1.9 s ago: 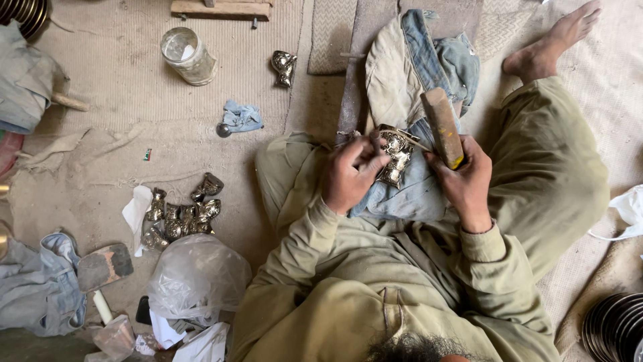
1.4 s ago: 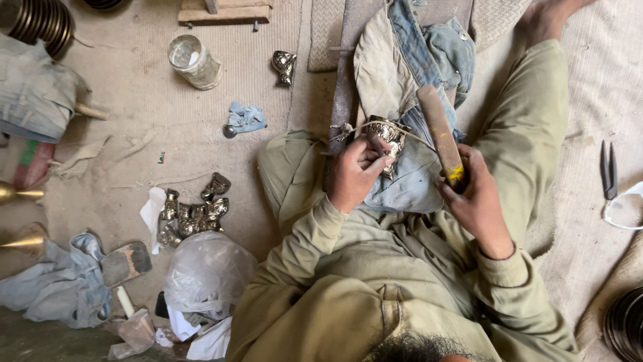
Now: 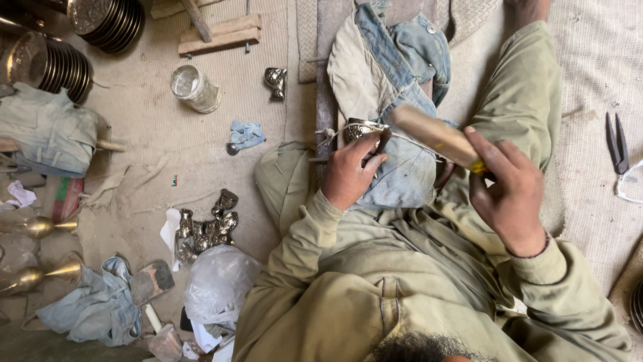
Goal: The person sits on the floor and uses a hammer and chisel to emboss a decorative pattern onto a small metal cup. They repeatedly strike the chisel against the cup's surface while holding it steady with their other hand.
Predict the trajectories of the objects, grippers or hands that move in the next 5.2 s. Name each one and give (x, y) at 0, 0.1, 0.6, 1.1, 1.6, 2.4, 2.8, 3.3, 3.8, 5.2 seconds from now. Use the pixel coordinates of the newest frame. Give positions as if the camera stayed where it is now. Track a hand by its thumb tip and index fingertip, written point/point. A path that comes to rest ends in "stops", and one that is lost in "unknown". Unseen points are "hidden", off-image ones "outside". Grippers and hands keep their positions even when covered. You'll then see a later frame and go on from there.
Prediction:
wooden mallet stick with yellow handle: (442, 140) (429, 142) (430, 138) (429, 136) (421, 144) (421, 148) (421, 150) (420, 149) (424, 148) (419, 148)
small steel chisel: (383, 140) (374, 144) (378, 141) (378, 142) (374, 148) (374, 151) (375, 152) (376, 153) (375, 150) (367, 150)
left hand: (385, 156)/(382, 131) (384, 157)/(379, 134) (382, 156)/(377, 132) (382, 157)/(377, 133) (381, 157)/(375, 140) (383, 159)/(376, 141) (382, 162)/(376, 142) stops
right hand: (480, 166)/(469, 127) (480, 170)/(457, 136) (475, 164)/(462, 130) (469, 166)/(459, 130) (475, 173)/(452, 138) (473, 178)/(450, 142) (474, 175)/(450, 144) (473, 177)/(451, 139) (467, 171)/(454, 135) (475, 174)/(448, 137)

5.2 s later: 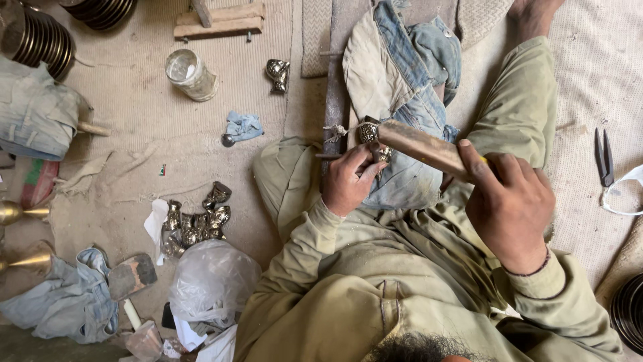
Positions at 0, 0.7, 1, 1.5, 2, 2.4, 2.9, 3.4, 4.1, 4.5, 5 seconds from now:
wooden mallet stick with yellow handle: (430, 151) (426, 159) (426, 159) (435, 150) (444, 135) (432, 143) (429, 129) (423, 135) (413, 140) (417, 142) (413, 135)
small embossed metal cup: (374, 139) (373, 131) (373, 131) (379, 146) (387, 143) (383, 145) (384, 146) (386, 152) (389, 156) (389, 157) (392, 152)
small steel chisel: (375, 150) (367, 148) (363, 147) (358, 146) (378, 149) stops
left hand: (384, 164)/(380, 146) (385, 163)/(379, 144) (385, 162)/(381, 140) (369, 150)/(361, 142) (394, 162)/(387, 139) (393, 161)/(386, 142) (388, 162)/(385, 140) (391, 160)/(382, 150) (392, 163)/(379, 159) (392, 164)/(383, 155) (390, 167)/(384, 150)
right hand: (485, 180)/(462, 142) (483, 182)/(455, 145) (484, 183)/(455, 150) (480, 179)/(468, 142) (481, 162)/(474, 118) (483, 161)/(456, 128) (478, 153)/(455, 122) (482, 151)/(442, 119) (473, 154)/(436, 124) (477, 158)/(439, 125) (468, 153)/(440, 118)

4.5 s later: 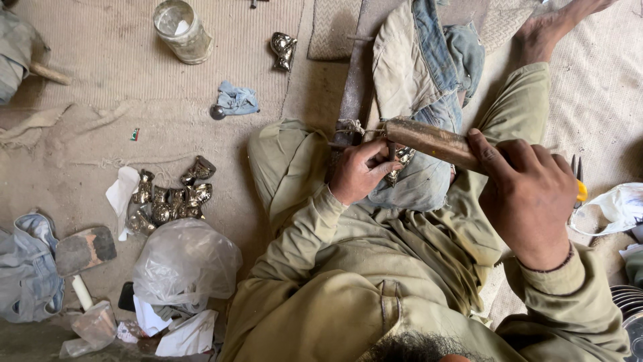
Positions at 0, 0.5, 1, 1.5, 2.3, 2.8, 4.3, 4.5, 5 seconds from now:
wooden mallet stick with yellow handle: (442, 146) (446, 138) (446, 146) (442, 148) (397, 136) (403, 100) (459, 107) stops
small embossed metal cup: (400, 156) (402, 152) (401, 154) (402, 158) (396, 155) (399, 133) (411, 126) stops
small steel chisel: (391, 151) (391, 147) (391, 148) (391, 153) (389, 112) (381, 105) (400, 117) stops
left hand: (401, 164)/(394, 153) (397, 167)/(394, 149) (398, 165)/(394, 153) (398, 169)/(398, 150) (386, 140)/(391, 113) (397, 111)/(393, 88) (412, 133)/(405, 107) stops
right hand: (499, 169)/(471, 132) (497, 164)/(482, 126) (498, 164)/(480, 133) (491, 168)/(477, 139) (403, 168)/(419, 128) (409, 141)/(424, 100) (518, 113)/(493, 95) (511, 116)/(489, 97) (521, 119)/(493, 101)

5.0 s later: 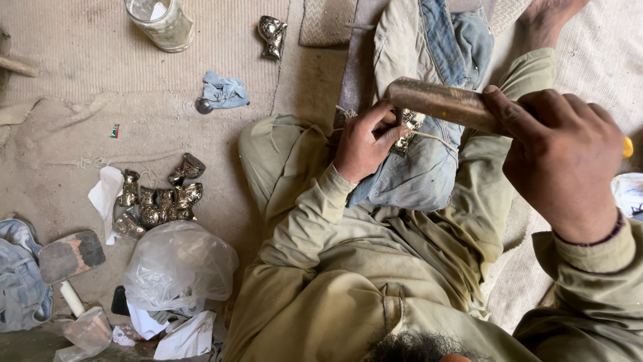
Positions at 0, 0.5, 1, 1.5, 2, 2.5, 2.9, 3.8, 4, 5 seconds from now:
wooden mallet stick with yellow handle: (457, 107) (464, 81) (458, 106) (457, 112) (470, 109) (464, 86) (462, 92) (455, 129) (450, 123) (471, 143)
small steel chisel: (398, 116) (397, 110) (400, 116) (399, 116) (384, 131) (391, 104) (393, 105) hidden hidden (388, 116)
left hand: (407, 130)/(399, 99) (407, 130)/(403, 100) (409, 131)/(402, 105) (410, 132)/(405, 115) (388, 145)/(388, 114) (401, 128)/(397, 99) (403, 129)/(401, 99) (377, 143)/(400, 124) (383, 123)/(406, 108) (398, 133)/(394, 116)
right hand: (525, 118)/(497, 99) (515, 112)/(492, 93) (522, 125)/(503, 108) (525, 145)/(500, 120) (528, 140)/(513, 109) (515, 106)/(510, 72) (510, 105)/(496, 84) (443, 168)/(455, 148) (439, 161)/(453, 144) (461, 182)/(479, 154)

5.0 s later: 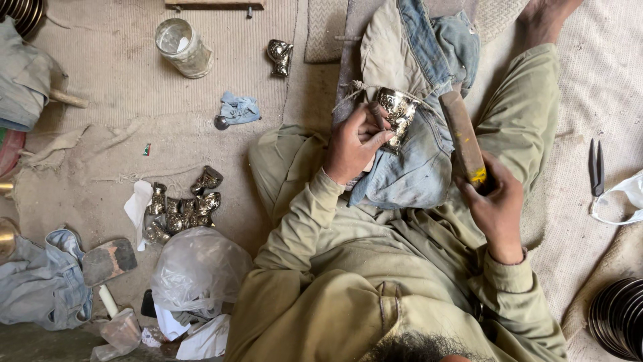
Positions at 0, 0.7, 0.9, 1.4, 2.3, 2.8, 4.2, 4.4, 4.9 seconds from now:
wooden mallet stick with yellow handle: (464, 139) (441, 129) (439, 128) (451, 133) (459, 125) (450, 127) (437, 147) (438, 145) (466, 132)
small steel chisel: (379, 118) (392, 125) (392, 125) (395, 128) (394, 128) (394, 129) hidden hidden (387, 122)
left hand: (390, 134)/(384, 117) (399, 139)/(395, 119) (398, 140)/(395, 120) (399, 141)/(396, 119) (398, 141)/(395, 119) (398, 142)/(397, 119) (395, 144)/(394, 131) (395, 143)/(392, 132) (393, 139)/(391, 118)
right hand: (457, 178)/(474, 149) (498, 152)/(484, 120) (500, 150)/(480, 118) (494, 152)/(484, 123) (501, 145)/(487, 118) (491, 152)/(482, 121) (491, 156)/(465, 135) (496, 162)/(472, 136) (466, 156)/(487, 140)

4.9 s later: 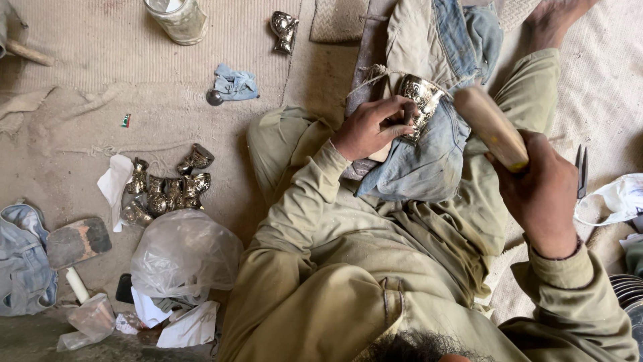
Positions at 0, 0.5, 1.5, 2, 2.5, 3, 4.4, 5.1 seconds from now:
wooden mallet stick with yellow handle: (491, 129) (468, 133) (476, 140) (468, 139) (473, 143) (476, 142) (460, 145) (456, 151)
small embossed metal cup: (419, 105) (417, 99) (413, 94) (416, 92) (414, 93) (413, 95) stops
small steel chisel: (408, 113) (405, 122) (412, 122) (408, 125) (404, 129) (410, 123) hidden hidden
left hand: (413, 131)/(413, 109) (412, 136)/(411, 117) (417, 131)/(417, 113) (419, 132)/(420, 117) (413, 131)/(415, 114) (414, 134)/(414, 117) (405, 132)/(407, 121) (392, 130)/(406, 117)
right hand: (490, 153)/(513, 139) (507, 145)/(509, 121) (505, 159)/(512, 139) (493, 159)/(506, 136) (495, 161)/(508, 138) (496, 164)/(505, 142) (492, 164)/(500, 141) (490, 166)/(497, 141)

